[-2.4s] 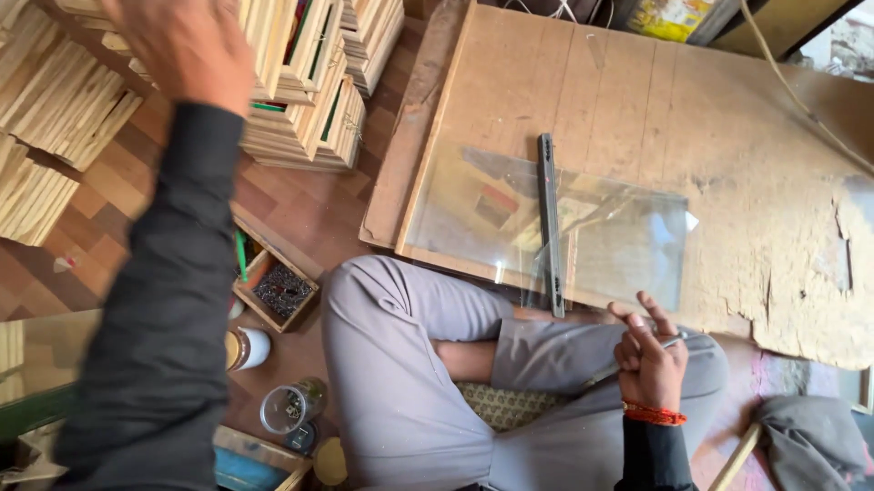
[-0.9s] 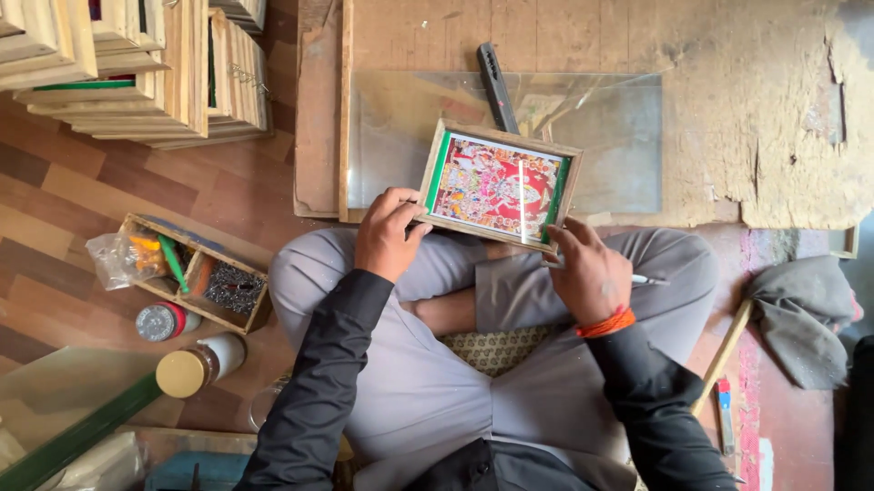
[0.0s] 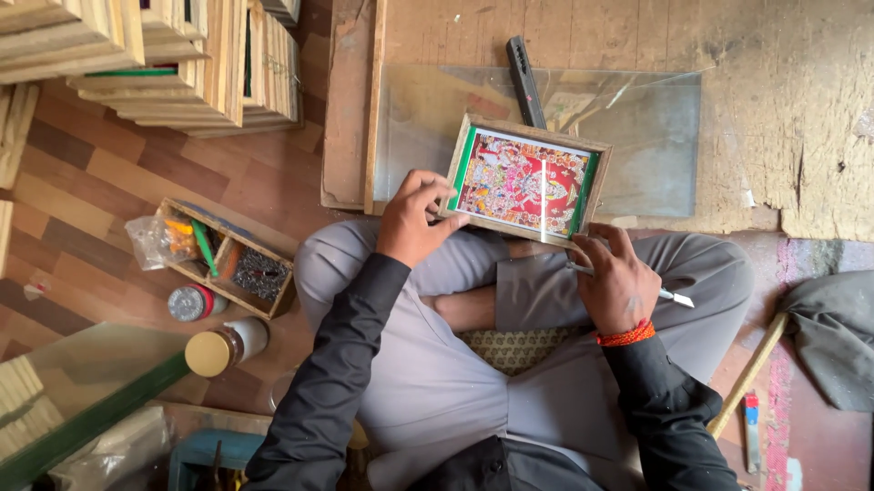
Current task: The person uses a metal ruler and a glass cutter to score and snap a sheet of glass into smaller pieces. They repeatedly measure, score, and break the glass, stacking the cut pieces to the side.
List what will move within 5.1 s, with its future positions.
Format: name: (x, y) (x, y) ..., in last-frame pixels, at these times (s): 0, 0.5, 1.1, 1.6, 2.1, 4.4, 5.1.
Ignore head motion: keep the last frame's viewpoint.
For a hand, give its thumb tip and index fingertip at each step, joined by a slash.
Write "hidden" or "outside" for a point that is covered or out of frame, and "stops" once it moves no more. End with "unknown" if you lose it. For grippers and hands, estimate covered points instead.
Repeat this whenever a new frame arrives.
dark metal ruler: (526, 85) (526, 85) (526, 85) (526, 85) (526, 85) (526, 85) (474, 85)
pen-shaped glass cutter: (642, 288) (649, 291) (653, 280) (631, 224) (824, 217) (745, 208) (678, 191)
long glass sheet: (574, 116) (574, 116) (574, 116) (574, 116) (574, 116) (542, 144) (534, 131)
small glass pane: (527, 184) (543, 183) (559, 183) (590, 181) outside (699, 86) (699, 86)
left hand: (461, 217)/(451, 191) (478, 140)/(472, 121) (482, 140)/(471, 121) (500, 170)/(483, 127) (487, 203)/(468, 167) (175, 22)/outside (461, 200)/(438, 135)
right hand: (577, 257)/(575, 239) (582, 262)/(576, 241) (592, 248)/(595, 216) (597, 221)/(643, 161) (775, 188)/(762, 175) (657, 187)/(697, 168) (605, 182)/(644, 149)

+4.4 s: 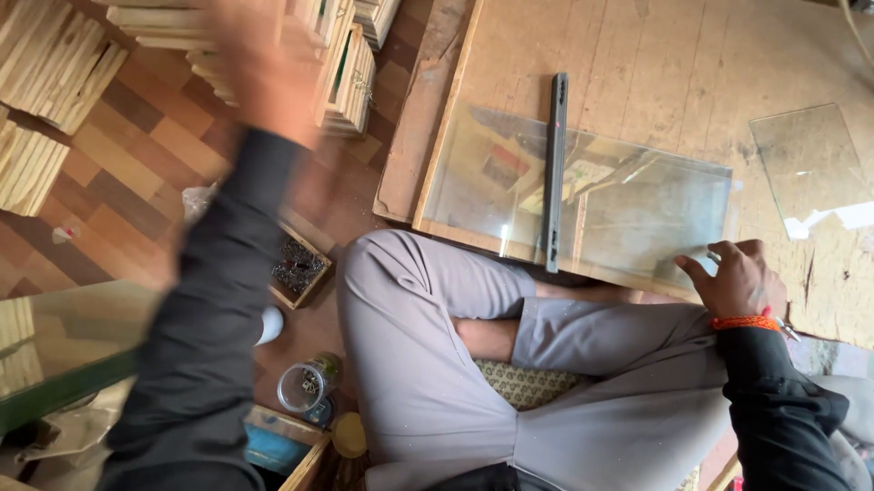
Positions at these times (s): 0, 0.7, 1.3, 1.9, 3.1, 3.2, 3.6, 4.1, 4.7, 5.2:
dark metal ruler: (556, 173) (525, 138) (484, 143) (476, 140) (515, 170) (515, 172) (523, 174) (524, 176) (523, 181) (524, 174)
pen-shaped glass cutter: (754, 296) (696, 269) (660, 281) (654, 278) (646, 283) (646, 285) (671, 274) (729, 325) (548, 277) (540, 235)
left hand: (300, 31)/(291, 9) (495, 237)/(487, 175) (447, 228)/(446, 188) (431, 229)/(438, 186) (496, 257)/(517, 179) (498, 260)/(516, 177) (502, 271)/(522, 184) stops
right hand: (675, 261)/(713, 252) (630, 248)/(668, 226) (587, 263)/(621, 229) (586, 272)/(601, 221) (586, 281)/(598, 228) (586, 282)/(597, 230) (628, 254)/(636, 243) (715, 302)/(714, 323) (538, 267)/(542, 250) (528, 225)/(531, 221)

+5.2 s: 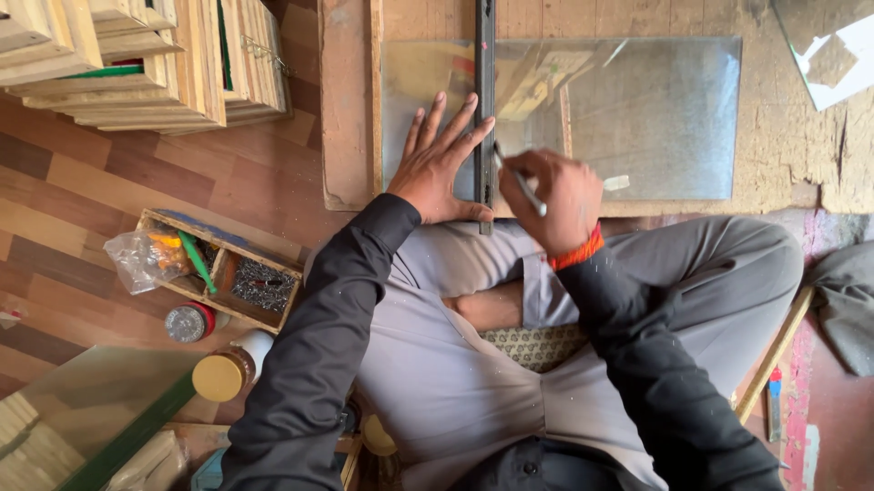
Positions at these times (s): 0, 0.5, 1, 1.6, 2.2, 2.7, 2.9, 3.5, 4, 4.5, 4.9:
dark metal ruler: (485, 112) (482, 102) (481, 100) (483, 103) (612, 36) stops
pen-shaped glass cutter: (520, 181) (522, 61) (519, 22) (517, 224) (523, 336) (525, 287) (515, 279) (520, 284) (576, 216) (858, 142) (862, 139)
small glass pane: hidden hidden hidden hidden hidden hidden hidden hidden (571, 132) outside outside
left hand: (494, 230)/(491, 119) (490, 229)/(491, 116) (488, 224)/(489, 116) (493, 222)/(491, 115) (475, 227)/(479, 148) (482, 226)/(487, 170) (487, 223)/(495, 163) (493, 225)/(494, 158) (510, 225)/(503, 174) (534, 259)/(562, 218) (524, 239)/(526, 189)
right hand: (505, 173)/(506, 166) (508, 55)/(511, 46) (509, 30)/(510, 28) (499, 215)/(505, 209) (515, 278)/(491, 261) (533, 228)/(500, 234) (529, 215)/(503, 225) (524, 222)/(496, 229) (566, 181)/(558, 152) outside (815, 112)/(843, 91)

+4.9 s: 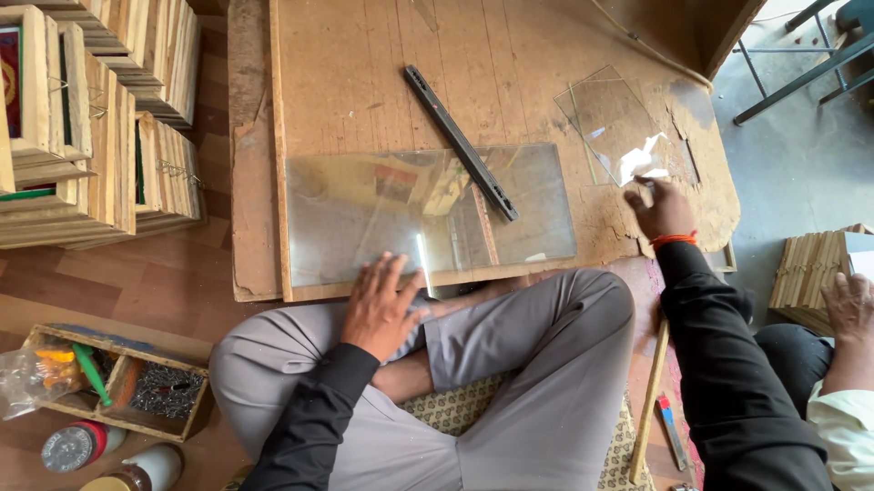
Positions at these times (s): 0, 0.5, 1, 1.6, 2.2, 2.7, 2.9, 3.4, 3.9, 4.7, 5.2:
dark metal ruler: (460, 142) (460, 142) (455, 144) (378, 193) (372, 197) (373, 204) (375, 203) (374, 198) stops
pen-shaped glass cutter: (658, 207) (610, 191) (542, 226) (437, 277) (453, 302) (417, 295) (409, 306) (402, 225) (397, 171) (402, 197) (405, 291)
left hand: (426, 311)/(420, 268) (359, 282)/(354, 255) (353, 277)/(350, 249) (379, 228)/(372, 204) (389, 281)/(384, 212) stops
right hand: (624, 192)/(638, 177) (572, 187)/(584, 173) (497, 218)/(501, 187) (397, 282)/(404, 251) (481, 267)/(449, 272) (412, 289)/(411, 282) (400, 308)/(402, 291) (390, 222)/(396, 216) (388, 167)/(392, 165) (390, 192)/(397, 196) (388, 287)/(394, 284)

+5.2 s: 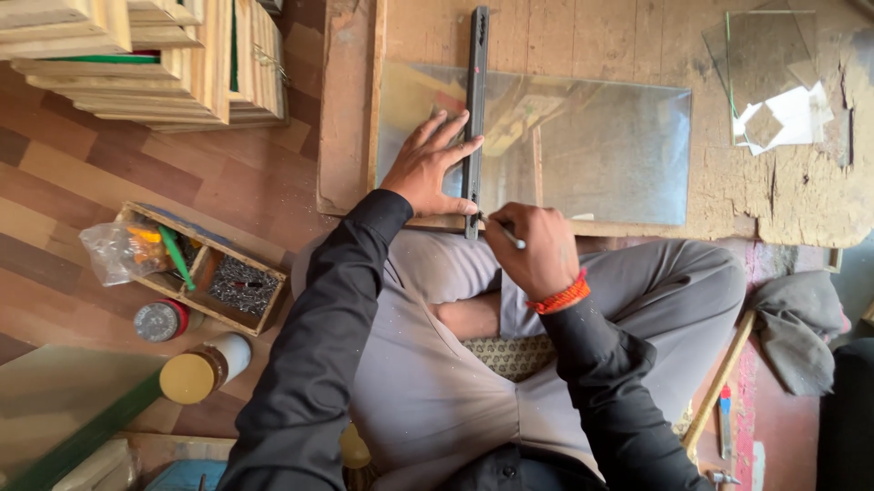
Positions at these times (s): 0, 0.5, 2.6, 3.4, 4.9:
dark metal ruler: (475, 123) (593, 98) (593, 98) (593, 98) (589, 89)
pen-shaped glass cutter: (503, 230) (529, 335) (592, 205) (774, 177) (624, 204)
small glass pane: hidden hidden (533, 130) (769, 102) (742, 109)
left hand: (473, 213)/(481, 140) (473, 236)/(486, 167) (488, 228)/(499, 176) (489, 221)/(485, 172) (471, 209)/(464, 165)
right hand: (487, 222)/(491, 220) (531, 272)/(489, 296) (568, 185)/(559, 170) (764, 141)/(771, 116) (591, 180)/(594, 162)

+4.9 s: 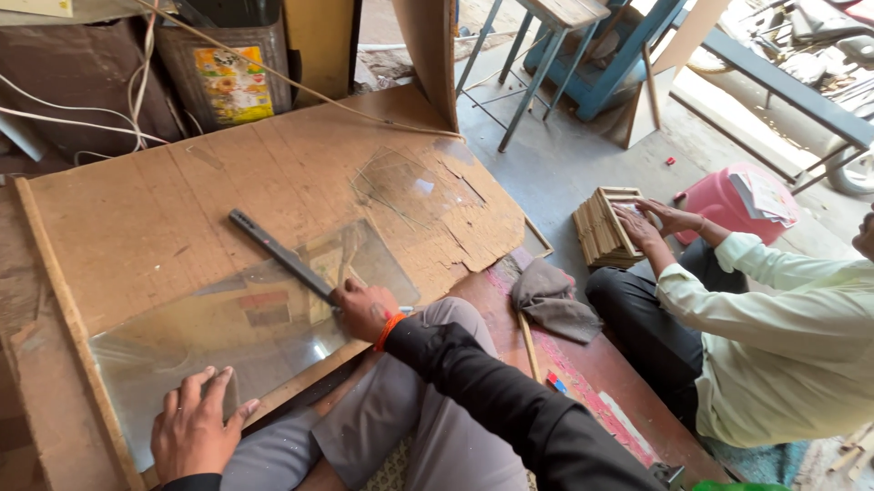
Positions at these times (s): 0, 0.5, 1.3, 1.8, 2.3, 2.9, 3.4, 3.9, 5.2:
dark metal ruler: (287, 259) (199, 338) (216, 345) (219, 344) (218, 342) (216, 341) (217, 342) (217, 343) (274, 310)
pen-shaped glass cutter: (376, 311) (324, 385) (376, 370) (296, 388) (268, 394) (225, 295) (211, 273) (272, 404) (320, 464)
long glass sheet: (253, 341) (253, 341) (253, 341) (253, 341) (253, 341) (253, 341) (253, 341) (253, 341) (273, 318)
left hand: (254, 402)/(224, 371) (230, 360)/(195, 329) (263, 408)/(217, 335) stops
right hand: (339, 312)/(334, 298) (266, 408)/(258, 383) (351, 385)/(370, 386) (280, 385)/(276, 377) (254, 400)/(256, 390) (211, 297)/(214, 290) (205, 279)/(211, 276) (252, 403)/(261, 399) (312, 382)/(295, 407)

